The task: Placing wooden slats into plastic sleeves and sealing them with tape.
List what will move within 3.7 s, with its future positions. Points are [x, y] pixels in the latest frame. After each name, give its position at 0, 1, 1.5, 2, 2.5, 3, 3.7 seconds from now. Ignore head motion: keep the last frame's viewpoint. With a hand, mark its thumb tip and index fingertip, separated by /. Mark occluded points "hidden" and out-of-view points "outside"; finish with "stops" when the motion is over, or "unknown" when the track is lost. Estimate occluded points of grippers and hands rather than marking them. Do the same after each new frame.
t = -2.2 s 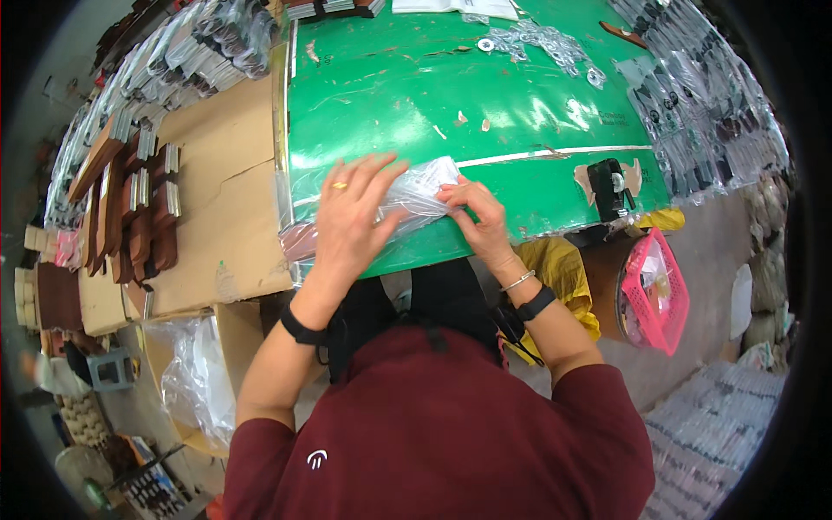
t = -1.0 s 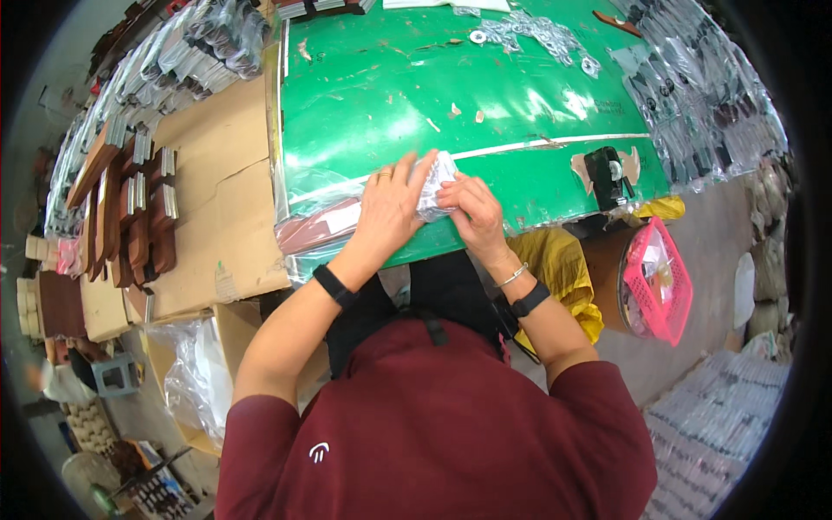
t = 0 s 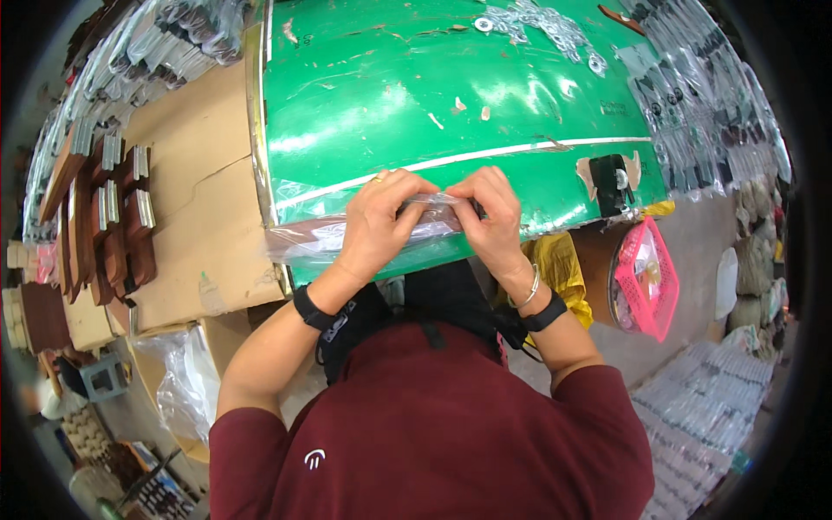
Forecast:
wooden slats in clear plastic sleeve: [367, 230] [369, 221] [412, 206] [448, 187] [448, 188] [447, 189] [448, 212]
piece of clear tape: hidden hidden hidden hidden [629, 209] [615, 209] [564, 188]
left hand: [425, 206]/[428, 191] [428, 242]/[440, 204] [448, 223]/[470, 193] [490, 201]/[507, 176] [486, 202]/[507, 178] [483, 202]/[503, 179] [496, 230]/[522, 215]
right hand: [456, 197]/[457, 195] [454, 227]/[456, 204] [605, 202]/[630, 195] [596, 188]/[619, 182] [619, 208]/[628, 200] [604, 212]/[603, 211] [557, 189]/[553, 190]

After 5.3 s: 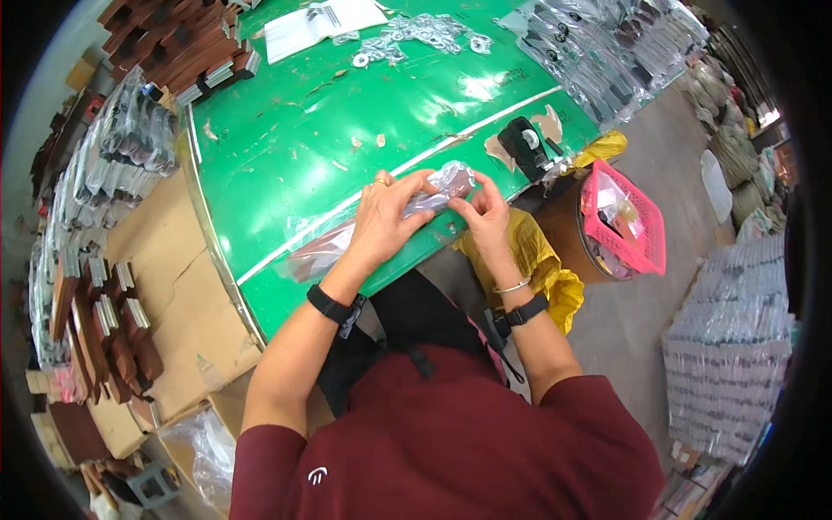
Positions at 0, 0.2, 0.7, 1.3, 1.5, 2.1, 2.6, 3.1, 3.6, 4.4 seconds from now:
wooden slats in clear plastic sleeve: [381, 222] [378, 216] [337, 210] [334, 216] [326, 220] [329, 237] [316, 246] stops
left hand: [428, 218]/[432, 180] [425, 215]/[430, 175] [271, 265]/[281, 228] [293, 286]/[276, 215] [285, 283]/[283, 216] [288, 287]/[280, 229] [355, 258]/[347, 214] [362, 230]/[354, 209] [379, 237]/[380, 222] [371, 240]/[376, 233]
right hand: [448, 201]/[465, 170] [451, 194]/[463, 157] [372, 300]/[359, 293] [383, 149]/[382, 152] [374, 141]/[376, 147] [398, 208]/[398, 214] [417, 223]/[410, 213] [395, 251]/[406, 245] [412, 248]/[409, 241] [411, 248]/[400, 228]

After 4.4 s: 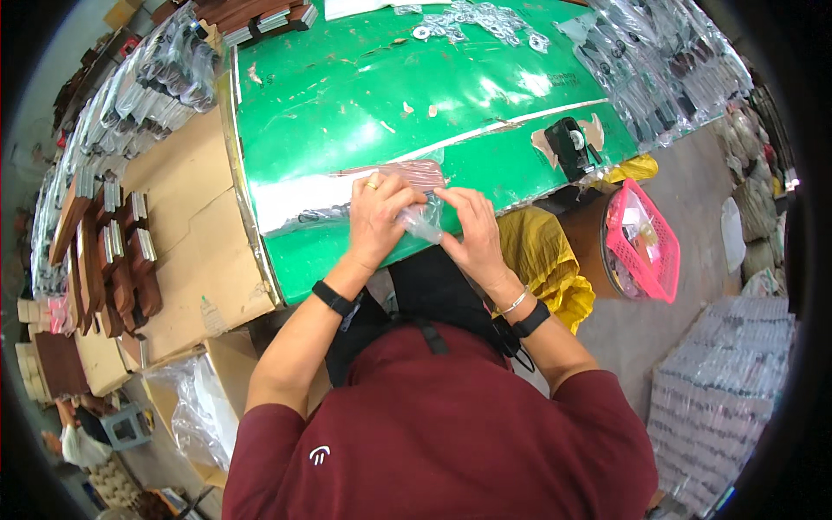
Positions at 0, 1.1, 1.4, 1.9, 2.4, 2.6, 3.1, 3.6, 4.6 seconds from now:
wooden slats in clear plastic sleeve: [351, 196] [351, 212] [355, 212] stops
left hand: [408, 207]/[415, 201] [387, 227]/[386, 200] [392, 174]/[385, 185] [390, 222]/[385, 181] [378, 237]/[393, 217] [378, 242]/[393, 227] [384, 242]/[396, 226] [394, 231]/[392, 218] [354, 206]/[351, 205]
right hand: [446, 223]/[441, 199] [446, 218]/[442, 208] [451, 208]/[445, 215] [471, 199]/[470, 192] [459, 251]/[460, 225] [447, 252]/[451, 225] [454, 239]/[451, 226] [446, 228]/[449, 227] [424, 205]/[431, 204]

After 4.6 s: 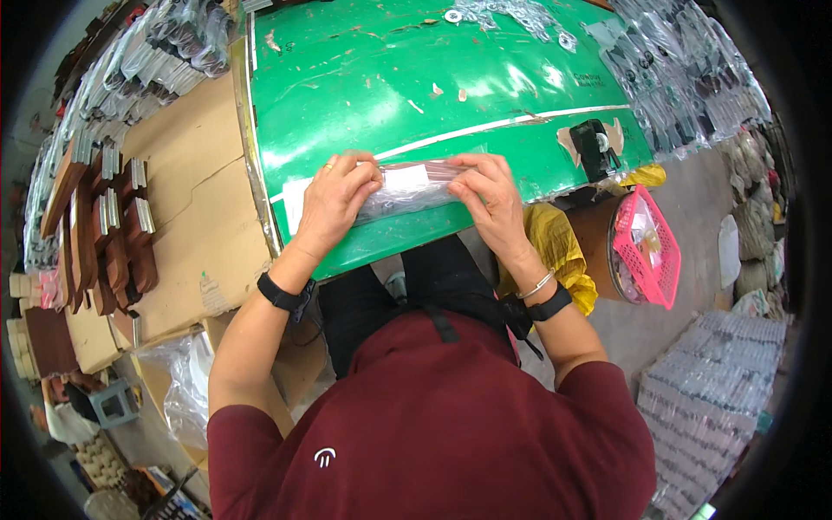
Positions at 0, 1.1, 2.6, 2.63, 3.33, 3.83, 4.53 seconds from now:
left hand: [377, 183]/[374, 182] [339, 157]/[348, 151] [358, 165]/[353, 170] [359, 165]/[354, 171] [357, 161]/[356, 151] [347, 227]/[318, 145] [367, 202]/[345, 161]
right hand: [452, 189]/[459, 188] [445, 153]/[449, 150] [402, 156]/[414, 151] [402, 156]/[414, 152] [400, 149]/[415, 148] [402, 149]/[415, 147] [423, 159]/[432, 154]

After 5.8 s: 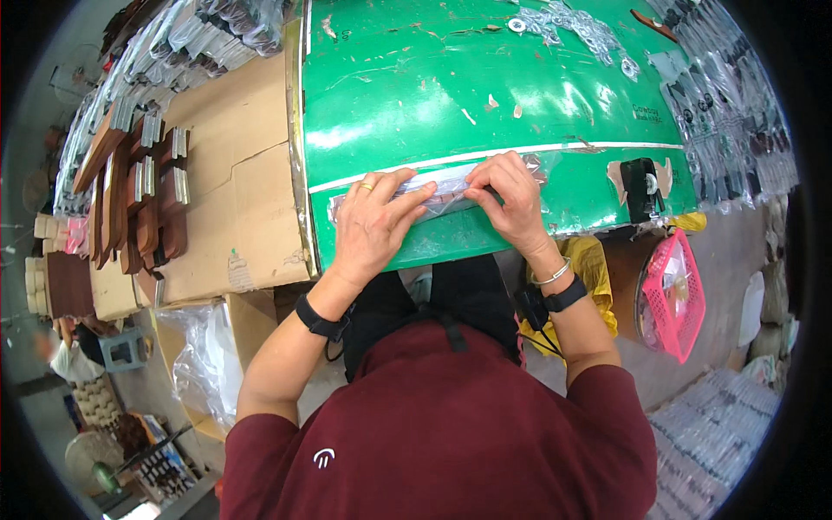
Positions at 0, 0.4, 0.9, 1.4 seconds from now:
right hand: [470, 191]/[482, 188] [467, 206]/[483, 193] [447, 200]/[465, 192] [557, 188]/[573, 175]

